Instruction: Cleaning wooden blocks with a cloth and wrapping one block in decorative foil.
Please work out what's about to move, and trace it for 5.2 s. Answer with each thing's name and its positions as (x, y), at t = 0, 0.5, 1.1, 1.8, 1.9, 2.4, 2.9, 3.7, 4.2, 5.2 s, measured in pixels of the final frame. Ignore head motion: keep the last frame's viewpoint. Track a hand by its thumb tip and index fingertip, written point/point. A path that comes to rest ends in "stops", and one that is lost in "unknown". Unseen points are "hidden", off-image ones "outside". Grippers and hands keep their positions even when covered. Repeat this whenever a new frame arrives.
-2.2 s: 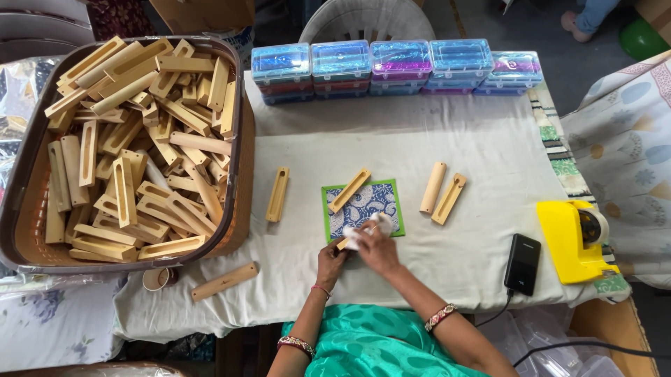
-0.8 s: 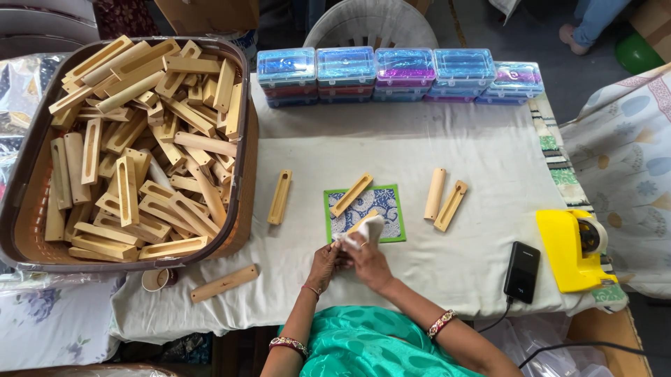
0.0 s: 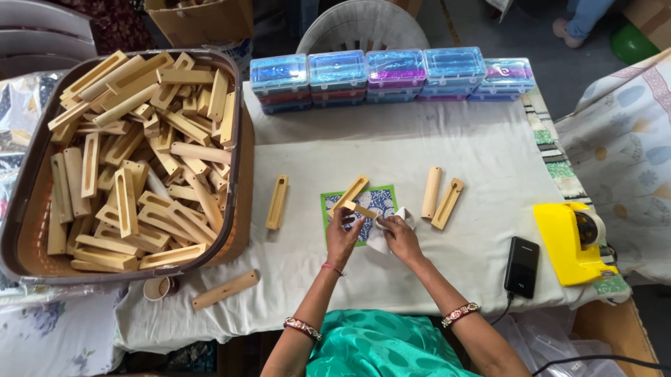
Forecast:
white cleaning cloth: (386, 230) (386, 216) (377, 224) (379, 224) (380, 228) (369, 216) (379, 234) stops
slotted wooden block: (361, 210) (368, 217) (364, 215) (363, 221) (363, 221) (356, 231) (356, 230) (335, 238) (305, 258) (302, 259)
slotted wooden block: (348, 196) (348, 196) (348, 196) (348, 196) (348, 196) (348, 196) (348, 196) (348, 196) (348, 196) (368, 229)
left hand: (365, 219)/(353, 209) (374, 226)/(370, 210) (354, 219)/(355, 212) (352, 225)/(350, 218) (353, 226)/(350, 217) (358, 235)/(357, 225) (350, 234)/(342, 224) (319, 258)/(315, 246) (293, 291)/(299, 280) (351, 254)/(347, 240)
right hand: (386, 230)/(378, 219) (381, 225)/(380, 208) (381, 222)/(383, 212) (378, 228)/(366, 221) (385, 232)/(374, 220) (364, 233)/(361, 218) (377, 230)/(377, 221) (388, 235)/(383, 222) (391, 241)/(388, 226) (389, 230)/(386, 219)

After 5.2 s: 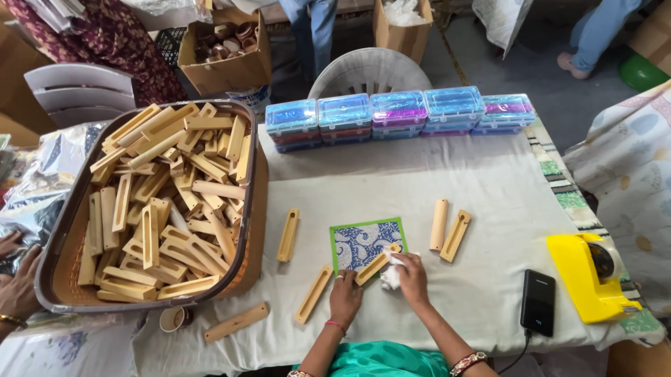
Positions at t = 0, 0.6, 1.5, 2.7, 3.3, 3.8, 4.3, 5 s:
white cleaning cloth: (393, 270) (396, 246) (400, 252) (391, 257) (393, 248) (401, 250) (394, 259) (391, 264)
right hand: (398, 266)/(395, 255) (395, 258)/(388, 255) (385, 267)/(384, 265) (372, 276)/(368, 272) (391, 263)/(384, 251) (396, 267)/(392, 255) (383, 276)/(373, 264) (383, 281)/(375, 262)

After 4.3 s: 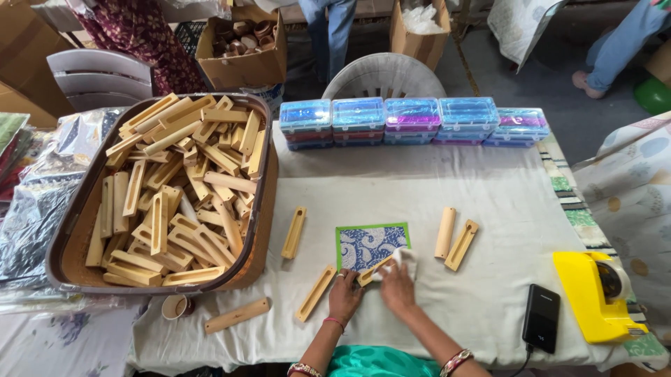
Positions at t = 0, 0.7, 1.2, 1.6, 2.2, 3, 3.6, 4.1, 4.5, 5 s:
white cleaning cloth: (399, 263) (396, 267) (374, 268) (416, 249) (375, 260) (374, 247) (395, 242) (387, 263) (372, 250) (371, 260)
slotted wooden block: (376, 270) (381, 258) (383, 258) (387, 267) (375, 252) (364, 257) (360, 254) (363, 253) (357, 264) (351, 271)
left hand: (363, 290)/(359, 275) (367, 280)/(363, 275) (361, 285)/(362, 278) (372, 287)/(370, 277) (358, 280)/(354, 265) (347, 268)/(356, 279) (353, 261)/(345, 254) (361, 258)/(354, 245) (363, 266)/(364, 257) (350, 279)/(347, 277)
right hand: (387, 279)/(377, 267) (387, 284)/(380, 265) (372, 286)/(365, 271) (410, 261)/(404, 245) (375, 283)/(360, 266) (371, 265)/(360, 250) (388, 257)/(384, 242) (390, 264)/(384, 249) (365, 261)/(361, 248) (365, 260)/(363, 255)

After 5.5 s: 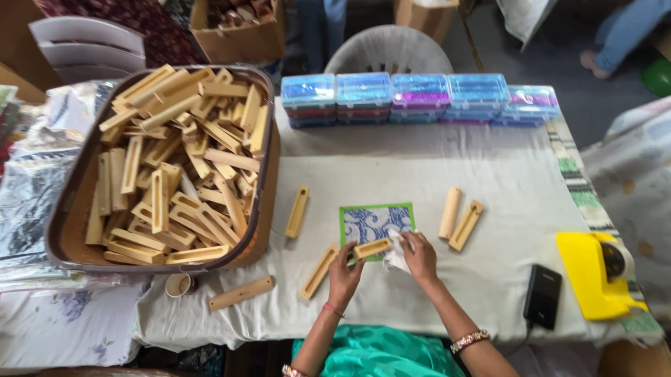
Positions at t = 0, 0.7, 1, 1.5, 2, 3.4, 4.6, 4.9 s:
white cleaning cloth: (397, 251) (372, 262) (391, 261) (372, 256) (404, 250) (362, 260) (400, 234) (402, 236)
left hand: (363, 259)/(355, 243) (361, 262)/(361, 241) (358, 266)/(355, 249) (361, 266)/(359, 257) (367, 266)/(360, 252) (357, 268)/(358, 258) (366, 266)/(367, 268) (361, 260)/(363, 269)
right hand: (401, 239)/(401, 234) (374, 257)/(369, 251) (397, 253)/(391, 247) (370, 269)/(362, 252) (407, 250)/(400, 239) (366, 266)/(358, 249) (395, 242)/(388, 228) (399, 240)/(399, 224)

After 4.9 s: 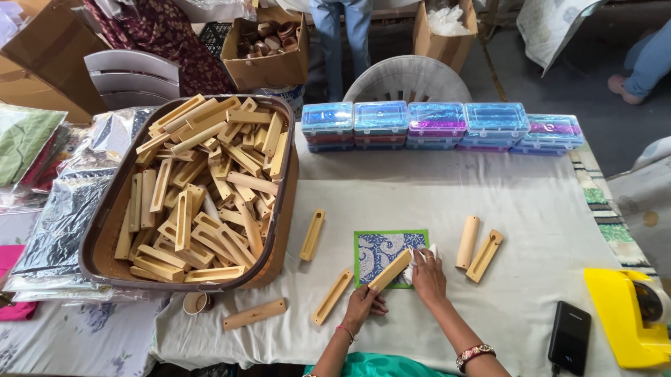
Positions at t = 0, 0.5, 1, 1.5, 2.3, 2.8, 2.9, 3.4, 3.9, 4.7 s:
white cleaning cloth: (418, 262) (414, 269) (400, 268) (389, 276) (393, 279) (388, 275) (387, 274) (414, 273) (414, 273) (415, 278)
left hand: (376, 285)/(378, 294) (370, 287)/(372, 277) (380, 294)/(378, 276) (368, 281)/(376, 282) (362, 274)/(374, 288) (374, 289)/(372, 278) (374, 289)/(374, 279) (377, 292)/(375, 278) (384, 275)/(381, 269) (392, 283)/(382, 275)
right hand: (415, 266)/(416, 250) (416, 263)/(413, 256) (398, 280)/(392, 268) (384, 293)/(378, 277) (392, 295)/(381, 276) (387, 288)/(380, 273) (379, 291)/(374, 277) (410, 264)/(417, 255) (415, 261)/(420, 258) (411, 270)/(413, 264)

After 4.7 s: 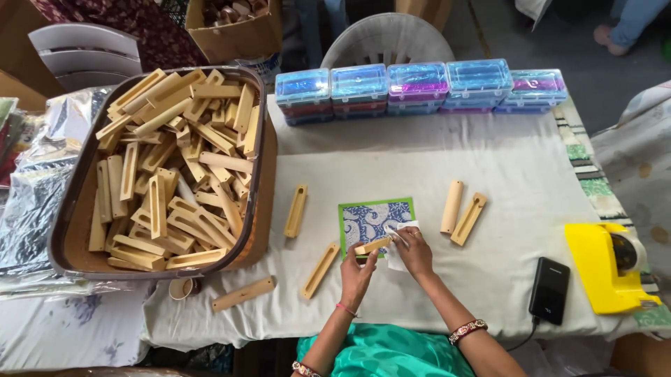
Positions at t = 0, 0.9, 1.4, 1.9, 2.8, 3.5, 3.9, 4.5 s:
white cleaning cloth: (398, 244) (393, 242) (398, 242) (386, 232) (396, 241) (412, 245) stops
slotted wooden block: (373, 246) (373, 242) (374, 245) (375, 236) (369, 256) (296, 230) (304, 243) (313, 260)
left hand: (376, 251)/(365, 243) (369, 251)/(364, 239) (366, 259)/(361, 245) (386, 242)/(383, 225) (359, 268)/(359, 260) (306, 260)/(285, 251) (301, 265)/(291, 257) (314, 285)/(297, 271)
right hand: (394, 236)/(395, 231) (394, 241)/(386, 235) (396, 240)/(393, 230) (383, 232)/(382, 218) (394, 231)/(396, 224) (411, 240)/(413, 230) stops

